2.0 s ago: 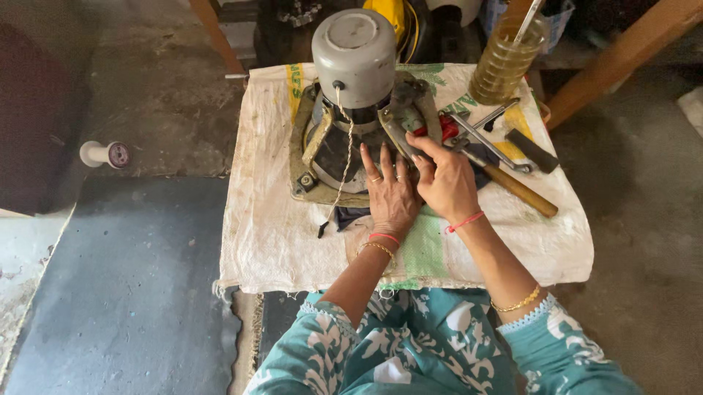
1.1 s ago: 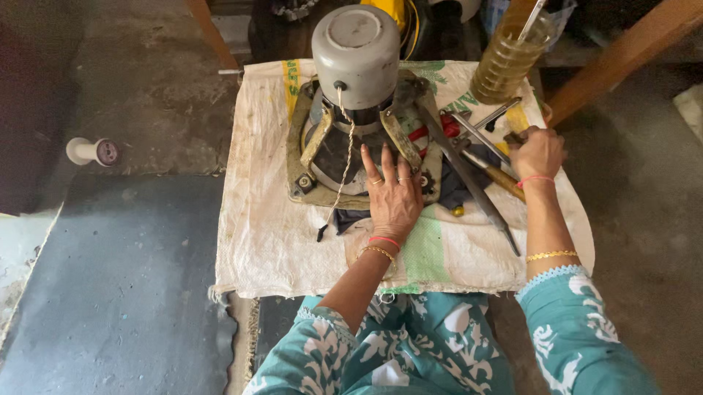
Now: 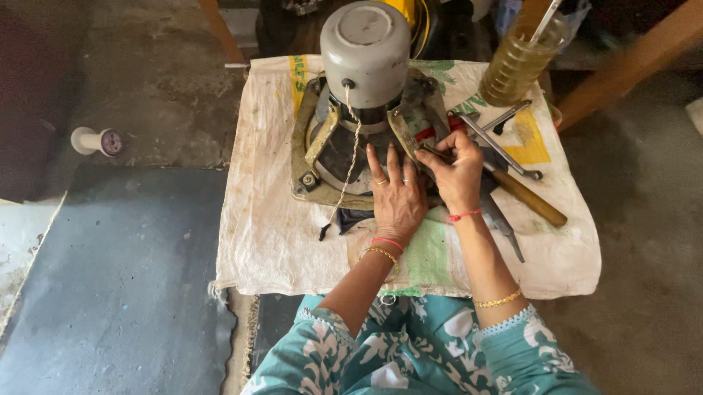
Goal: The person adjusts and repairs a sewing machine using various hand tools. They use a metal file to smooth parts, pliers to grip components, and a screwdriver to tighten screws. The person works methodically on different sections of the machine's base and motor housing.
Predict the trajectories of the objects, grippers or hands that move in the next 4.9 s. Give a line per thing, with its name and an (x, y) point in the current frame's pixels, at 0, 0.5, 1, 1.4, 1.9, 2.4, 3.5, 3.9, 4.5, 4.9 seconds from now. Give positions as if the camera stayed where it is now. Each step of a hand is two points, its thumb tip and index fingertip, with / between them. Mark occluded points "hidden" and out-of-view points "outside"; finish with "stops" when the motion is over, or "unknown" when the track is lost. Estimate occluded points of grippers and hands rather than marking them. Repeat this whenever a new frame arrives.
long flat metal file: (477, 189) (477, 189) (477, 189) (477, 189) (477, 189) (477, 189) (477, 189) (466, 166) (489, 174) (503, 164)
dark rectangular sharpening stone: (435, 155) (426, 143) (423, 131) (434, 145) (410, 129) (451, 162) (469, 168) (484, 160) (502, 165) (503, 175)
left hand: (419, 183)/(406, 150) (419, 183)/(406, 149) (422, 184)/(405, 156) (421, 183)/(408, 150) (423, 185)/(405, 146) (422, 179)/(407, 151) (441, 180)/(417, 171) (432, 164)/(416, 185) (412, 179)/(392, 199) (410, 171)/(391, 191)
right hand: (416, 150)/(437, 148) (411, 140)/(415, 143) (413, 124)/(415, 142) (454, 116)/(431, 132) (405, 139)/(406, 124) (457, 138)/(460, 138) (457, 183)/(477, 163) (473, 170)/(482, 163) (486, 172)/(497, 170) (511, 168)/(520, 157)

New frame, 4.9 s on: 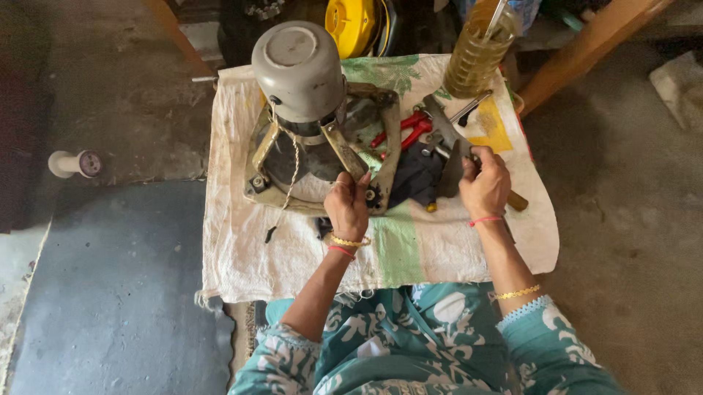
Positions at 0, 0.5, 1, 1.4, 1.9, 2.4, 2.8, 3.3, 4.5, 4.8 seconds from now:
long flat metal file: (465, 156) (452, 166) (463, 173) (433, 238) (405, 262) (429, 257) (434, 247) (436, 249) (433, 244) (425, 235)
dark rectangular sharpening stone: (453, 170) (443, 165) (436, 174) stops
left hand: (369, 172)/(353, 193) (380, 187)/(360, 186) (357, 207)/(328, 176) (359, 202)/(331, 177) (369, 204)/(340, 173) stops
right hand: (469, 160)/(476, 150) (445, 181)/(459, 170) (448, 181)/(466, 164) (420, 218)/(413, 210) (379, 243)/(381, 206) (399, 252)/(394, 206) (404, 245)/(392, 202) (415, 247)/(407, 207) (416, 243)/(398, 199) (412, 236)/(391, 192)

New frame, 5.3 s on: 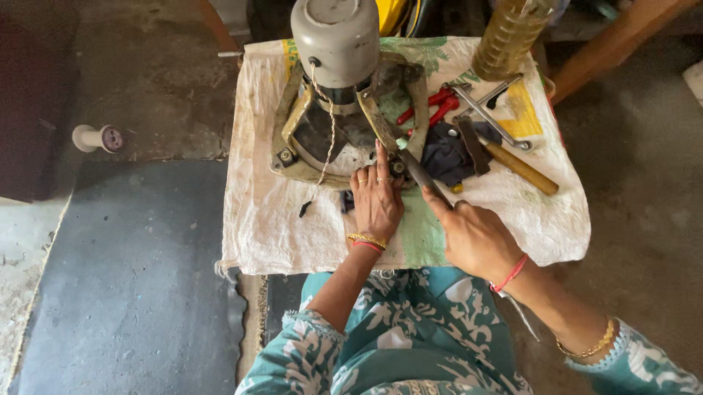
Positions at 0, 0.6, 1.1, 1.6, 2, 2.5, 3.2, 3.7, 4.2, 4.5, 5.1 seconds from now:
long flat metal file: (466, 233) (473, 228) (449, 233) (461, 234) (478, 236) (450, 239) (443, 250) (468, 165) (467, 158) stops
left hand: (396, 180)/(372, 142) (397, 180)/(371, 139) (395, 179)/(368, 140) (392, 181)/(368, 138) (395, 181)/(369, 140) (394, 180)/(368, 139) (393, 179)/(369, 138) (395, 180)/(362, 139) (394, 180)/(354, 140) (394, 178)/(357, 139) (395, 178)/(360, 139)
right hand: (451, 232)/(427, 185) (441, 224)/(429, 176) (432, 224)/(417, 178) (440, 225)/(424, 186) (445, 227)/(434, 180) (427, 219)/(422, 183) (423, 232)/(418, 196) (455, 167)/(457, 130) (395, 156)/(400, 151) (394, 159)/(402, 152) (403, 152)/(408, 146)

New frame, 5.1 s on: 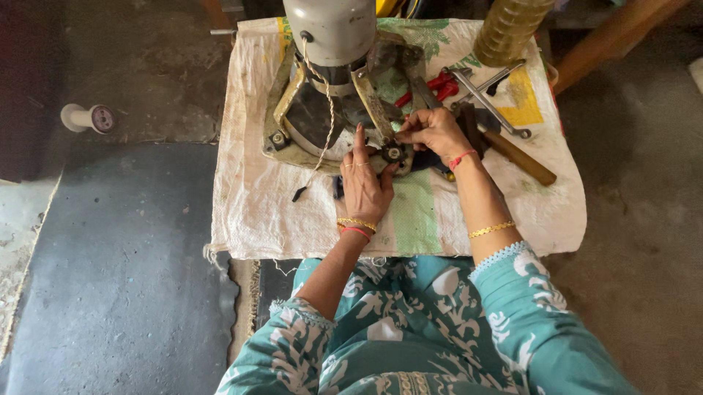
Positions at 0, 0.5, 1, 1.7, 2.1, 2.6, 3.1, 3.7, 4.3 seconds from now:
long flat metal file: (424, 99) (424, 99) (424, 99) (424, 99) (424, 99) (424, 99) (468, 149) (453, 145) (439, 114)
left hand: (392, 167)/(358, 125) (392, 167)/(361, 128) (393, 166)/(365, 128) (343, 141)/(374, 114) (372, 160)/(360, 140) (386, 154)/(378, 154) (389, 156)/(375, 138) outside (375, 4)/outside
right hand: (401, 141)/(407, 134) (406, 148)/(400, 140) (422, 153)/(408, 133) (418, 140)/(421, 141) (411, 141)/(421, 145) (410, 134)/(420, 142) (430, 132)/(442, 108) (441, 119)/(453, 113) (432, 94)/(451, 94)

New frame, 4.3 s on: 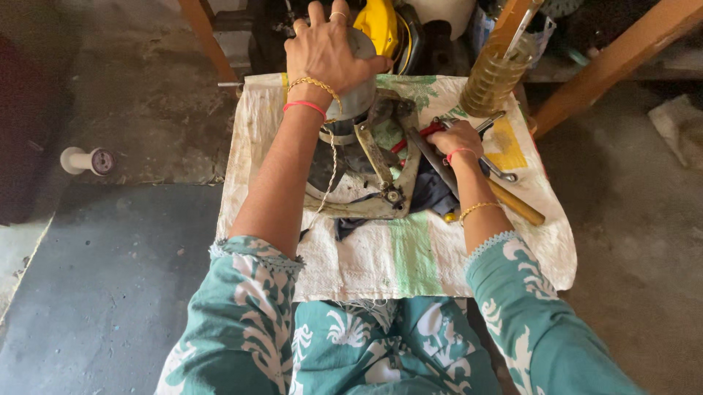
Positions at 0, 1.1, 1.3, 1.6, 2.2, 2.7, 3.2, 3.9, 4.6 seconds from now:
red-handled pliers: (431, 132) (429, 139) (429, 141) (426, 141) (439, 132) (451, 130) (505, 60) (457, 146) (457, 146)
steel socket wrench: (490, 165) (490, 165) (490, 165) (490, 165) (490, 165) (490, 165) (447, 62) (417, 105) (417, 105)
left hand: (383, 69)/(338, 10) (373, 72)/(354, 28) (378, 71)/(356, 26) (375, 69)/(356, 26) (370, 75)/(356, 24) (371, 73)/(356, 22) (383, 72)/(366, 22) (378, 72)/(363, 31) (382, 74)/(362, 27)
right hand: (429, 139)/(446, 139) (435, 123)/(451, 122) (445, 131)/(455, 132) (444, 126)/(445, 119) (449, 125)/(461, 119) (447, 134)/(464, 116) (515, 64)/(519, 42) (509, 171)/(512, 162) (518, 290)/(525, 283)

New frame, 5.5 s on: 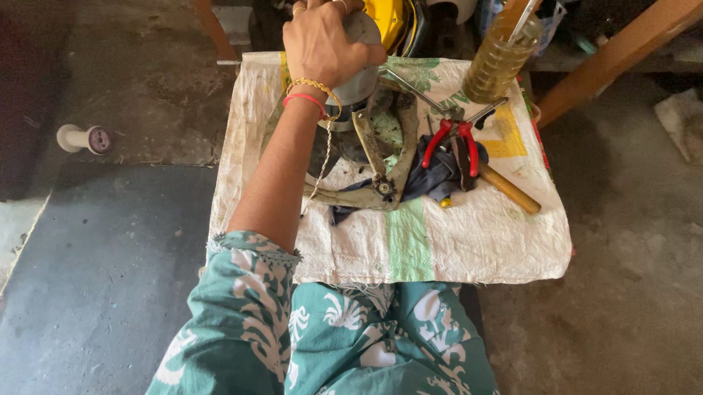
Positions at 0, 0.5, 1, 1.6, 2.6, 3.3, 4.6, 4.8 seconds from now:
long flat metal file: hidden (598, 242) (406, 135) (393, 141) stops
red-handled pliers: (453, 136) (453, 136) (453, 136) (436, 128) (386, 144) (404, 141) (375, 152) (373, 151)
left hand: (374, 55)/(356, 7) (374, 47)/(359, 4) (380, 54)/outside (387, 41)/outside (386, 39)/(354, 4) (383, 46)/(351, 5) stops
right hand: (530, 292)/(534, 285) (553, 251)/(559, 243) (411, 158)/(424, 129) (422, 130)/(455, 113) (388, 159)/(389, 127) (432, 159)/(427, 120) (382, 196)/(401, 166) (376, 195)/(398, 169)

